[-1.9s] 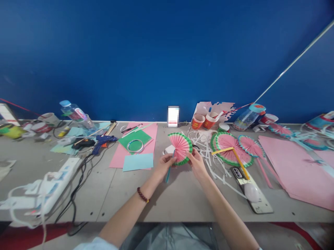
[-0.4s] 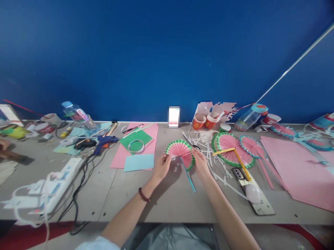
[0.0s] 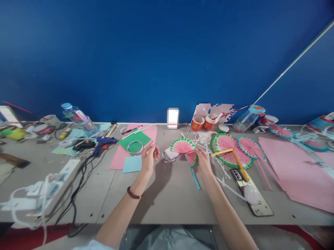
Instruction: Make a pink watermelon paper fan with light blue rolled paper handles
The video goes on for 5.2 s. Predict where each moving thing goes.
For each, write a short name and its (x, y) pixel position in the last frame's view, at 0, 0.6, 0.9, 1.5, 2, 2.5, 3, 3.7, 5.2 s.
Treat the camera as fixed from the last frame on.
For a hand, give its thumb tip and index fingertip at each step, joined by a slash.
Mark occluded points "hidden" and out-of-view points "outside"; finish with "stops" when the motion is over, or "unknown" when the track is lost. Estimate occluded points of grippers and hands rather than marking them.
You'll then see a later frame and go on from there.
light blue paper sheet: (134, 164) (144, 161) (144, 162) (169, 158) (172, 152) (173, 155) (169, 175) (169, 153) (164, 149)
left hand: (158, 147)/(160, 152) (144, 163)/(148, 157) (145, 164)/(147, 158) (167, 148)/(162, 156) (164, 149)/(163, 153) (157, 152)/(160, 159) (178, 168)/(184, 170) (181, 145)/(180, 144) (175, 139)/(176, 143)

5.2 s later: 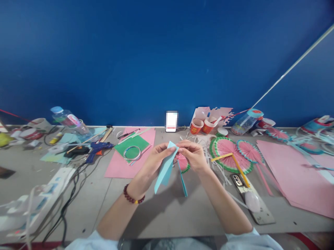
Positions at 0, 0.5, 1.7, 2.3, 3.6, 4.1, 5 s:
light blue paper sheet: (166, 167) (167, 167) (170, 172) (169, 165) (175, 160) (177, 159) (180, 157)
left hand: (176, 148)/(176, 151) (176, 147)/(175, 150) (179, 151)/(180, 157) (177, 148)/(176, 150) (178, 147)/(179, 151) (179, 151)/(179, 155) (181, 155)/(181, 158)
right hand: (178, 150)/(176, 147) (179, 147)/(177, 145) (181, 153)/(179, 149) (179, 148)/(180, 147) (182, 141)/(184, 143) (185, 139)/(187, 141) (189, 136)/(191, 139)

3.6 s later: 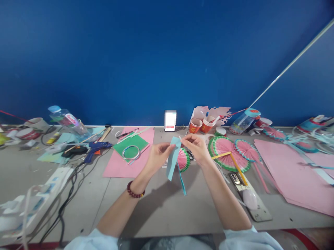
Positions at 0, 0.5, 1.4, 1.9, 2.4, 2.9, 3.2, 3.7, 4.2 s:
light blue paper sheet: (173, 158) (175, 157) (179, 155) (181, 153) (182, 152) (186, 153) (185, 157) (180, 159) (184, 157)
left hand: (176, 145)/(177, 150) (178, 150)/(177, 153) (180, 153)/(180, 156) (181, 157)/(182, 152) (184, 158)/(184, 152) (190, 161)/(187, 153) (185, 152)/(184, 157) (179, 149)/(176, 159) (184, 152)/(176, 163)
right hand: (181, 140)/(183, 142) (183, 137)/(185, 140) (188, 134)/(189, 138) (192, 133)/(194, 136) (192, 133)/(192, 136) (195, 134)/(194, 135) (192, 136)/(190, 137) (185, 139)/(184, 140) (189, 137)/(188, 138)

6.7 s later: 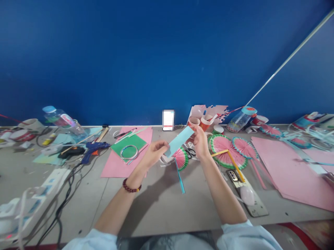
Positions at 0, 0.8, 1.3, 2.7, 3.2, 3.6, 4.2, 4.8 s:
light blue paper sheet: (179, 141) (174, 141) (166, 166) (166, 156) (167, 155) (167, 162) stops
left hand: (169, 146)/(167, 152) (164, 141)/(161, 139) (173, 154)/(175, 160) (176, 148)/(174, 146) (177, 149)/(175, 149) (177, 147)/(175, 151) stops
right hand: (195, 128)/(191, 129) (187, 139)/(188, 137) (182, 155)/(179, 154) (177, 147)/(176, 142) (176, 145)/(175, 145) (176, 145)/(176, 148) (177, 146)/(173, 140) (177, 143)/(176, 145)

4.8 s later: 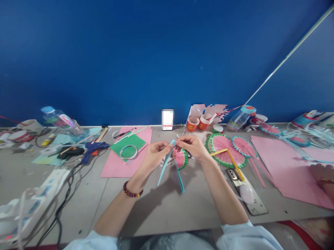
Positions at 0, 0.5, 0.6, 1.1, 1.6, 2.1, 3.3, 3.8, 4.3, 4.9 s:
light blue paper sheet: (166, 162) (168, 163) (168, 163) (170, 161) (170, 160) (168, 161) (171, 153) (175, 148) (175, 147) (175, 143)
left hand: (174, 145)/(173, 151) (173, 145)/(174, 152) (173, 146)/(174, 151) (179, 150)/(178, 152) (179, 151)/(179, 152) (179, 151)/(177, 152) (178, 148)/(177, 152) (180, 152)/(179, 155) (179, 151)/(177, 153) (178, 146)/(176, 150)

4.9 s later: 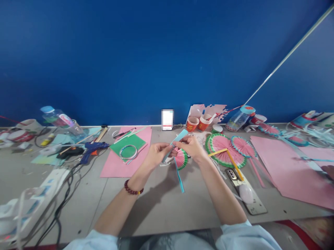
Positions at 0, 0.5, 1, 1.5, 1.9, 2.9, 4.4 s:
light blue paper sheet: (174, 143) (179, 141) (179, 141) (181, 139) (181, 139) (170, 140) (171, 150)
left hand: (177, 146)/(176, 150) (179, 147)/(178, 152) (179, 148)/(178, 155) (179, 148)/(177, 155) (179, 148)/(177, 155) (174, 146)/(169, 140) (167, 153)/(169, 151)
right hand: (173, 143)/(176, 146) (175, 140)/(177, 144) (176, 138)/(179, 143) (177, 137)/(179, 140) (173, 143)/(175, 147) (173, 146)/(172, 147) (174, 149)/(176, 149)

